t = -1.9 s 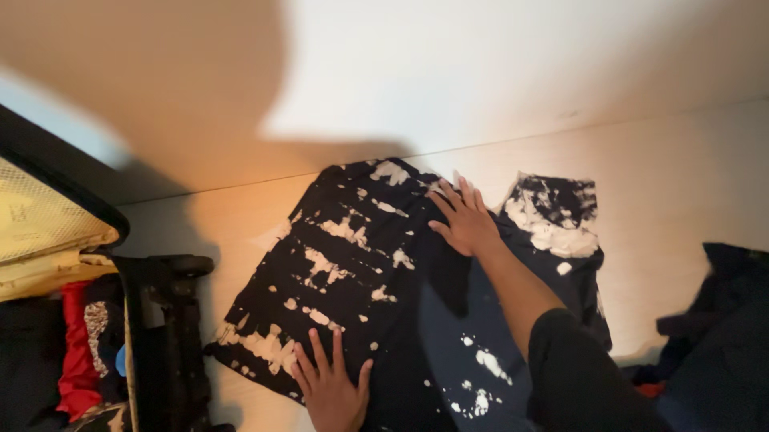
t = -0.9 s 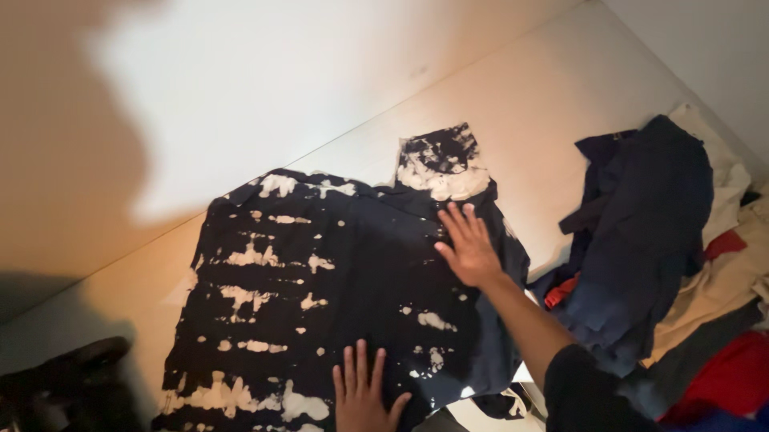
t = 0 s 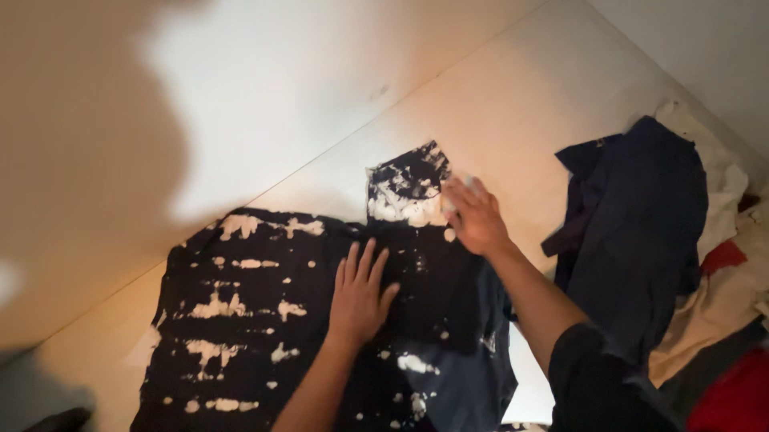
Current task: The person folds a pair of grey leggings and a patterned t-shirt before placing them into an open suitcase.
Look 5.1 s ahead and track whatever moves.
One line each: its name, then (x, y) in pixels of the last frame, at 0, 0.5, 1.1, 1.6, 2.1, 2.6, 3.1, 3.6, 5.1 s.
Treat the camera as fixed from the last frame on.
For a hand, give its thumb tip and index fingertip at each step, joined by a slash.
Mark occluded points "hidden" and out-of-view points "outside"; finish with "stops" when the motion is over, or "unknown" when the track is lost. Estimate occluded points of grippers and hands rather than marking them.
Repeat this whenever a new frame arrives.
black and white tie-dye t-shirt: (330, 330) (333, 325) (334, 329) (337, 339) (339, 343) (341, 337) (351, 300) (349, 288) (348, 303)
left hand: (396, 282)/(382, 248) (396, 224)/(382, 195) (366, 311)/(354, 274) (267, 368)/(245, 340) (268, 365)/(244, 337) (265, 364)/(242, 334) (284, 312)/(258, 288) (268, 342)/(241, 318) outside/(192, 412)
right hand: (450, 213)/(449, 187) (435, 207)/(436, 177) (456, 343)/(464, 306) (506, 323)/(519, 321) (516, 318)/(530, 309) (433, 343)/(443, 304) (442, 272)/(447, 236) (456, 292)/(468, 260) (514, 355)/(519, 348)

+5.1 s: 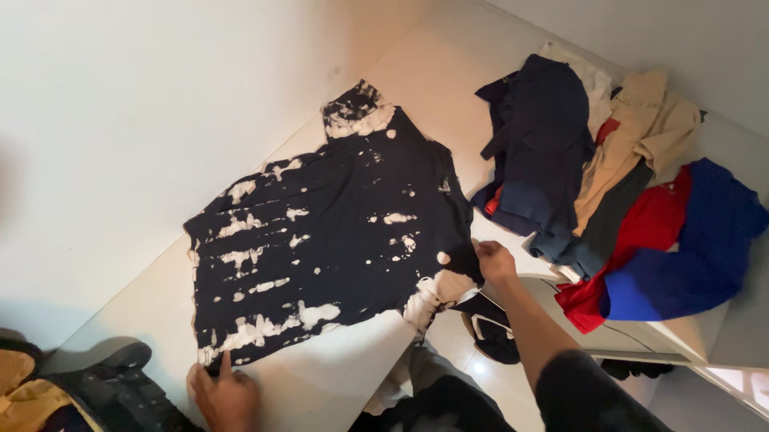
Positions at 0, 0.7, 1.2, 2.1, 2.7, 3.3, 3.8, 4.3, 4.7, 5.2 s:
black and white tie-dye t-shirt: (336, 234) (336, 245) (334, 244) (340, 240) (337, 213) (334, 214) (330, 215) (327, 218) (328, 217) (334, 221)
left hand: (237, 372)/(227, 352) (237, 377)/(212, 359) (236, 373)/(215, 357) (212, 368)/(209, 362) (192, 321)/(187, 317) (193, 283)/(189, 287) (279, 293)/(255, 275) (285, 295)/(258, 279) (214, 328)/(175, 328) (205, 340)/(194, 345)
right hand: (476, 245)/(480, 242) (484, 248)/(488, 249) (487, 245)/(491, 246) (490, 297)/(488, 295) (464, 216)/(458, 201) (427, 170)/(420, 165) (422, 206)/(404, 181) (386, 163)/(385, 162) (398, 183)/(404, 159) (450, 235)/(457, 206)

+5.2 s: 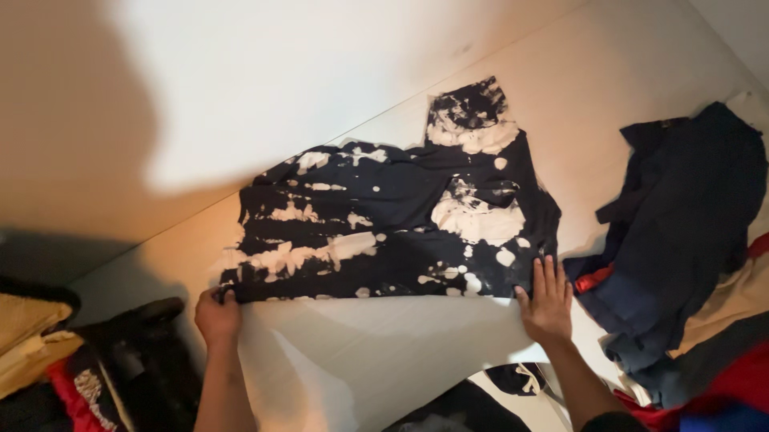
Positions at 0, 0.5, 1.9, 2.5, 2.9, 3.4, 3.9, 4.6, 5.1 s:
black and white tie-dye t-shirt: (396, 220) (400, 228) (363, 237) (359, 244) (362, 239) (367, 242) (367, 240) (361, 238) (359, 244)
left hand: (231, 290)/(220, 289) (239, 278)/(220, 265) (255, 302)/(241, 282) (220, 343)/(211, 340) (211, 329)/(210, 330) (218, 321)/(215, 321) (223, 322)/(221, 319) (212, 322)/(210, 316) (258, 331)/(224, 318)
right hand: (518, 288)/(540, 260) (531, 294)/(546, 262) (472, 231)/(479, 200) (496, 212)/(504, 200) (505, 204)/(508, 205) (520, 206)/(518, 204) (501, 207)/(504, 211) (489, 188)/(497, 190) (473, 235)/(487, 205)

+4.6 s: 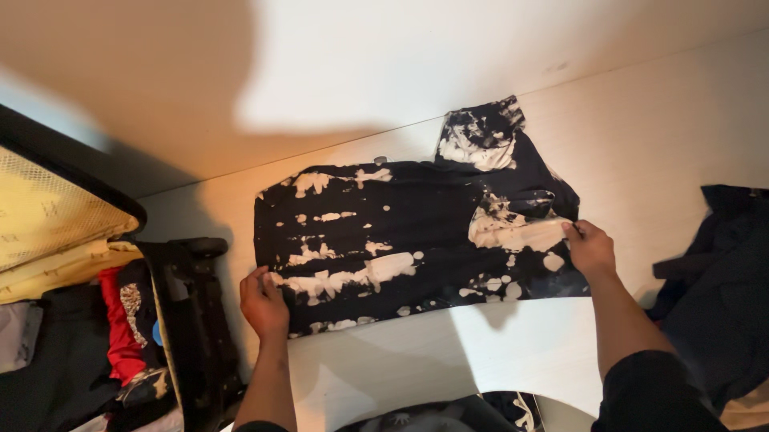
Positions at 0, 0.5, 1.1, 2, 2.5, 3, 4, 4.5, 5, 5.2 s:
black and white tie-dye t-shirt: (421, 238) (418, 243) (421, 252) (410, 260) (420, 253) (422, 258) (428, 254) (425, 247) (419, 251) (418, 251)
left hand: (267, 274)/(266, 269) (304, 296)/(278, 275) (316, 321)/(292, 291) (426, 300)/(418, 270) (478, 276)/(464, 258) (472, 271)/(470, 255) (480, 281)/(475, 274) (474, 263)/(467, 248) (382, 296)/(359, 271) (346, 305)/(325, 282)
right hand: (564, 224)/(572, 228) (534, 267)/(559, 241) (526, 306)/(548, 274) (550, 289)/(564, 271) (551, 271)/(557, 266) (567, 266)/(562, 251) (576, 279)/(581, 275) (570, 257)/(582, 247) (525, 297)/(537, 263) (532, 297)/(541, 261)

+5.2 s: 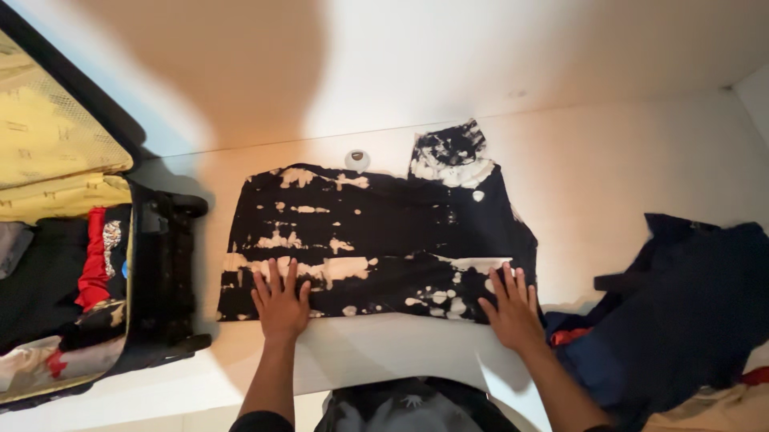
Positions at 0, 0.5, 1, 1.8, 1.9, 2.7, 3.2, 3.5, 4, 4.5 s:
black and white tie-dye t-shirt: (382, 244) (383, 250) (377, 254) (379, 249) (378, 254) (379, 263) (374, 255) (355, 262) (353, 266) (357, 276)
left hand: (309, 283)/(293, 260) (280, 294)/(268, 265) (273, 293)/(264, 262) (278, 306)/(265, 274) (276, 304)/(262, 272) (298, 292)/(279, 263) (337, 329)/(308, 305) (370, 333)/(336, 308) (365, 247)/(363, 234) (374, 212)/(376, 187)
right hand: (481, 301)/(493, 270) (428, 303)/(445, 272) (398, 319)/(415, 289) (468, 331)/(507, 322) (486, 343)/(521, 334) (472, 296)/(512, 286) (460, 238)/(475, 207) (394, 227)/(386, 190) (375, 276)/(374, 254) (368, 362)/(387, 334)

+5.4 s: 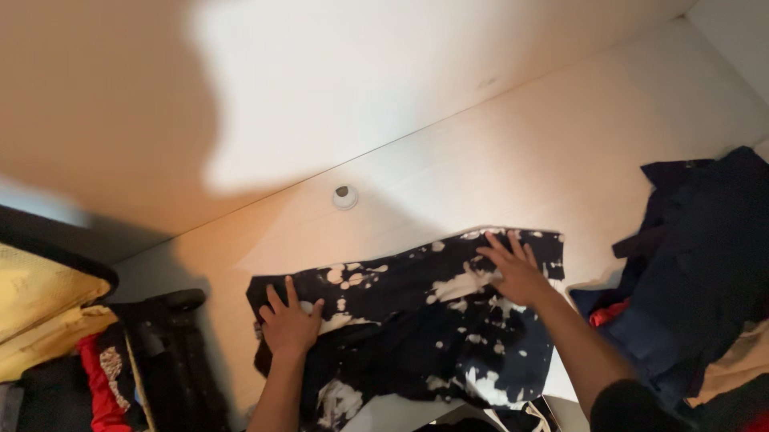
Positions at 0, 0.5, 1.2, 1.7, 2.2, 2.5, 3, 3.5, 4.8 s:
black and white tie-dye t-shirt: (408, 324) (398, 331) (409, 311) (408, 304) (417, 305) (415, 307) (417, 302) (415, 303) (411, 312)
left hand: (323, 303)/(288, 278) (308, 292)/(284, 266) (320, 257)/(295, 235) (317, 259)/(289, 237) (292, 284)/(259, 266) (291, 287)/(261, 266) (266, 290)/(261, 267) (251, 291)/(252, 270) (367, 399)/(350, 354)
right hand: (496, 279)/(483, 248) (526, 286)/(543, 256) (505, 239)/(518, 209) (514, 233)/(528, 206) (571, 255)/(576, 257) (575, 252)/(580, 252) (582, 259)/(580, 258) (587, 258)/(587, 258) (506, 372)/(516, 334)

